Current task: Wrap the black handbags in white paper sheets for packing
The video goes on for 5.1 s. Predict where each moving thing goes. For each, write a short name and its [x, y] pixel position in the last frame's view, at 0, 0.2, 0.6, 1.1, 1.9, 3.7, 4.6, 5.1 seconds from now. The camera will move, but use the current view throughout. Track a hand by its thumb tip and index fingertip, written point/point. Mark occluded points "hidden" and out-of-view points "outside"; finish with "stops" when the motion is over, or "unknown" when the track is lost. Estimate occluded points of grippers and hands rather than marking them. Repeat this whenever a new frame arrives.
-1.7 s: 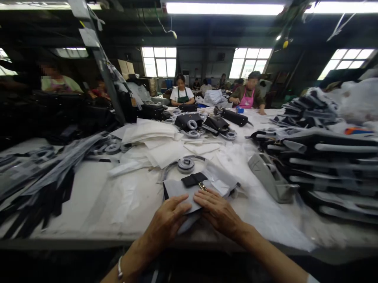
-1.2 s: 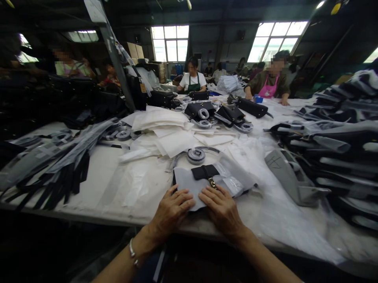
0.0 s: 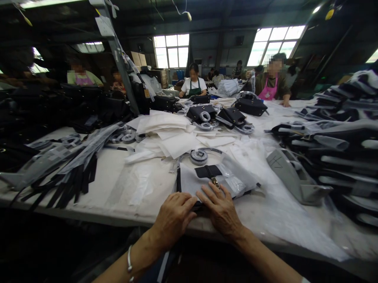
black handbag wrapped in white paper: [213, 182] [213, 182] [212, 182] [210, 183] [211, 183] [188, 169] [184, 164] [183, 163]
left hand: [192, 209]/[198, 201] [197, 212]/[200, 208] [195, 218]/[199, 210] [194, 209]/[199, 208] [185, 201]/[193, 192] [160, 184]/[162, 174] [157, 182]/[157, 172] [155, 181]/[156, 172]
right hand: [210, 203]/[197, 194] [210, 205]/[197, 197] [191, 190]/[187, 179] [213, 204]/[202, 199] [205, 197]/[192, 182] [217, 209]/[215, 210] [205, 177]/[200, 179] [222, 190]/[221, 184]

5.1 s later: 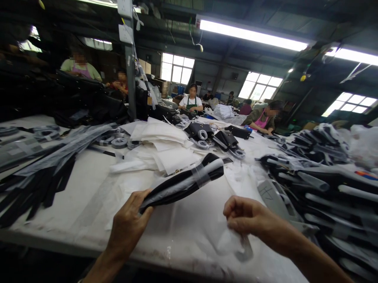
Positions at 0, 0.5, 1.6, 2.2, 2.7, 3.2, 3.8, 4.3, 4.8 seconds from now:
black handbag wrapped in white paper: [183, 183] [182, 183] [182, 183] [178, 179] [176, 176] [172, 177] [170, 178] [169, 180] [171, 178]
small white paper scrap: [233, 240] [229, 228] hidden hidden hidden hidden hidden hidden hidden
left hand: [149, 202]/[151, 190] [150, 202]/[151, 190] [148, 202]/[150, 190] [149, 200]/[148, 189] [149, 198]/[148, 188] [145, 198]/[143, 189] stops
right hand: [230, 225]/[227, 216] [221, 208]/[223, 197] [214, 208]/[214, 190] [209, 200]/[210, 187] [183, 276]/[184, 233] [199, 183]/[202, 179] [222, 170]/[222, 172] [213, 179]/[213, 179] [211, 203]/[220, 193]

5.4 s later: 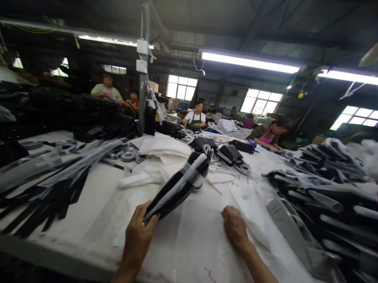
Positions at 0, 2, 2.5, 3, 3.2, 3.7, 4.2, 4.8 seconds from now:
black handbag wrapped in white paper: [179, 186] [235, 235] [234, 235] [235, 232] [237, 236] [236, 237] [251, 241] [244, 243]
strip of clear tape: hidden hidden hidden hidden hidden [220, 203] [226, 225] [226, 239]
left hand: [156, 212]/[153, 202] [217, 244]/[223, 241] [216, 241]/[221, 240] [219, 243]/[222, 241] [219, 246]/[223, 246] [223, 250]/[227, 248] [216, 246]/[222, 232] [217, 250]/[225, 244]
right hand: [226, 212]/[224, 215] [227, 207]/[223, 212] [232, 203]/[237, 205] unknown

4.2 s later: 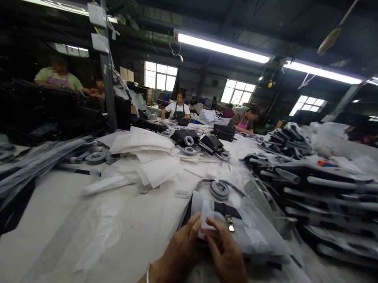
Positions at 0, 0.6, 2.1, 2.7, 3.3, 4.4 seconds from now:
black handbag wrapped in white paper: [230, 226] [225, 228] [222, 233] [219, 235] [217, 233] [217, 231]
strip of clear tape: [207, 215] [207, 229] [199, 231] [198, 230] [197, 232] [196, 223]
left hand: [198, 238]/[203, 223] [199, 243]/[206, 234] [192, 259]/[201, 246] [192, 238]/[197, 245] [192, 254]/[197, 260] [193, 242]/[193, 249]
right hand: [208, 237]/[206, 222] [259, 221]/[259, 216] [205, 275]/outside [211, 268]/[201, 265] outside [200, 233]/[198, 239]

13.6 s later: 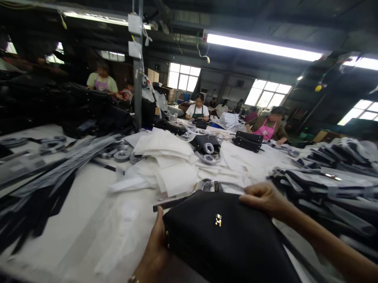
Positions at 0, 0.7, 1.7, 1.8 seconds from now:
black handbag with gold clasp: [224, 236] [196, 282] [206, 266] [204, 257]
left hand: [167, 206]/[182, 213] [175, 281]/[183, 251] outside outside/[198, 279]
right hand: [239, 197]/[259, 206] [210, 275]/[204, 267] [211, 271]/[203, 270] [210, 267]/[203, 273]

